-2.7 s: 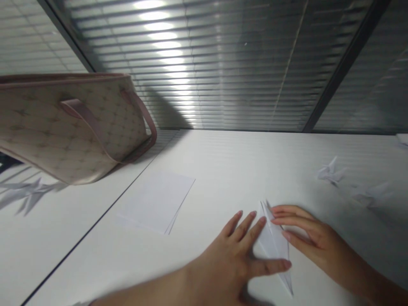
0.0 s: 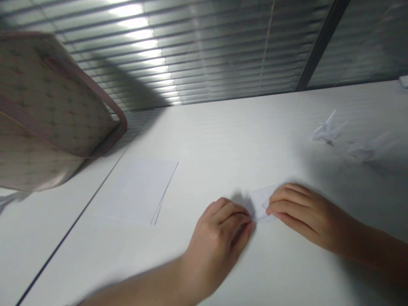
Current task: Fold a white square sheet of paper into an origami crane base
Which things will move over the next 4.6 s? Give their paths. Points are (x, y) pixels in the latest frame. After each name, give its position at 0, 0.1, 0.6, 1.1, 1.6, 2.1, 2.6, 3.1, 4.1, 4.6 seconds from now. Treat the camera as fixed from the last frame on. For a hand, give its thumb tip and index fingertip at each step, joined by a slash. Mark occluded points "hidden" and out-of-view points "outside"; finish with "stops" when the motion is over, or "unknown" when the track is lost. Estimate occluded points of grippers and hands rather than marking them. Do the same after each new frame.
partly folded white origami paper: (261, 204) (261, 205) (263, 209) (264, 210) (265, 212) (264, 211) (264, 211) (263, 213) (262, 210) (264, 209)
left hand: (252, 224)/(256, 228) (252, 223)/(255, 227) (252, 223)/(252, 227) (259, 225)/(256, 227) (255, 219)/(252, 225) (256, 219)/(250, 226) (255, 218)/(250, 226) (285, 270)/(283, 245) (292, 276)/(280, 236) (295, 274)/(277, 225)
right hand: (277, 215)/(268, 218) (273, 221)/(267, 218) (273, 210)/(273, 217) (271, 210)/(275, 214) (271, 210)/(280, 214) (270, 208)/(278, 213) (271, 207)/(279, 212) (272, 206)/(280, 212) (271, 205)/(280, 212) (274, 204)/(283, 209)

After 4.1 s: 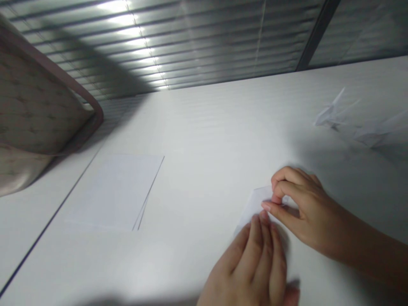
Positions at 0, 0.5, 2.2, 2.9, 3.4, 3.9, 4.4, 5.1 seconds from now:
left hand: (296, 285)/(281, 237) (299, 281)/(277, 224) (243, 240)/(252, 226) (243, 214)/(245, 220) (239, 213)/(241, 222) (241, 213)/(239, 223) (237, 214)/(237, 225) (298, 301)/(279, 243)
right hand: (270, 201)/(280, 209) (274, 200)/(284, 205) (291, 235)/(259, 209) (282, 238)/(257, 210) (285, 239)/(260, 207) (284, 242)/(259, 207) (285, 242)/(259, 208) (292, 236)/(259, 212)

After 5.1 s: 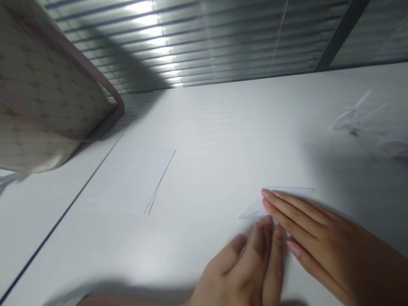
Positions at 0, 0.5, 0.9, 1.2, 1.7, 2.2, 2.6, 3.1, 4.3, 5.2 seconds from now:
partly folded white origami paper: (271, 206) (272, 205) (272, 205) (264, 229) (274, 222) (273, 225) (274, 226) (275, 226) (265, 222) (262, 223)
left hand: (297, 300)/(283, 243) (279, 281)/(274, 235) (276, 285)/(263, 235) (268, 260)/(256, 214) (253, 255)/(270, 239) (259, 266)/(283, 242) (260, 264)/(286, 242) (259, 266)/(285, 242) (256, 262)/(277, 239) (257, 267)/(276, 239)
right hand: (296, 238)/(264, 210) (296, 238)/(265, 209) (296, 238)/(266, 210) (292, 272)/(269, 238) (305, 208)/(289, 207) (313, 227)/(288, 220) (322, 237)/(282, 226) unknown

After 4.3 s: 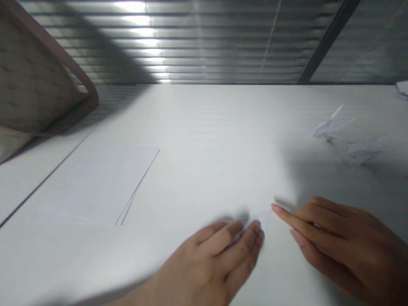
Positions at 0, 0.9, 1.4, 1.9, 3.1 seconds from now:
partly folded white origami paper: (254, 229) (250, 231) (251, 235) (252, 222) (249, 221)
left hand: (244, 275)/(265, 247) (245, 280)/(264, 247) (236, 273)/(255, 255) (248, 265)/(257, 241) (242, 246)/(255, 241)
right hand: (295, 238)/(270, 217) (299, 245)/(268, 230) (301, 243)/(269, 230) (280, 242)/(265, 232) (275, 228)/(266, 236)

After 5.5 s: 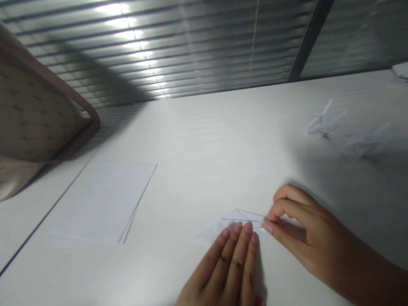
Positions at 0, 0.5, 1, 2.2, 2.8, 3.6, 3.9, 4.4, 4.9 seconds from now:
partly folded white origami paper: (236, 224) (236, 224) (236, 225) (240, 226) (241, 227) stops
right hand: (273, 219)/(278, 231) (273, 220)/(277, 228) (277, 217)/(279, 229) (277, 212)/(282, 230) (283, 215)/(284, 226) (285, 210)/(287, 222) (285, 216)/(286, 224) (282, 217)/(284, 225) (280, 213)/(287, 221)

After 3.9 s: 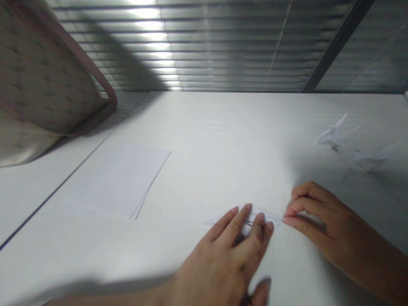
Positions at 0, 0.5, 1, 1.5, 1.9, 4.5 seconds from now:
left hand: (272, 278)/(273, 227) (269, 281)/(274, 231) (269, 281)/(273, 230) (270, 277)/(272, 229) (268, 277)/(270, 229) (234, 255)/(235, 254)
right hand: (290, 214)/(289, 222) (286, 215)/(287, 222) (284, 212)/(289, 219) (289, 204)/(294, 215) (288, 247)/(266, 216) (278, 248)/(253, 222)

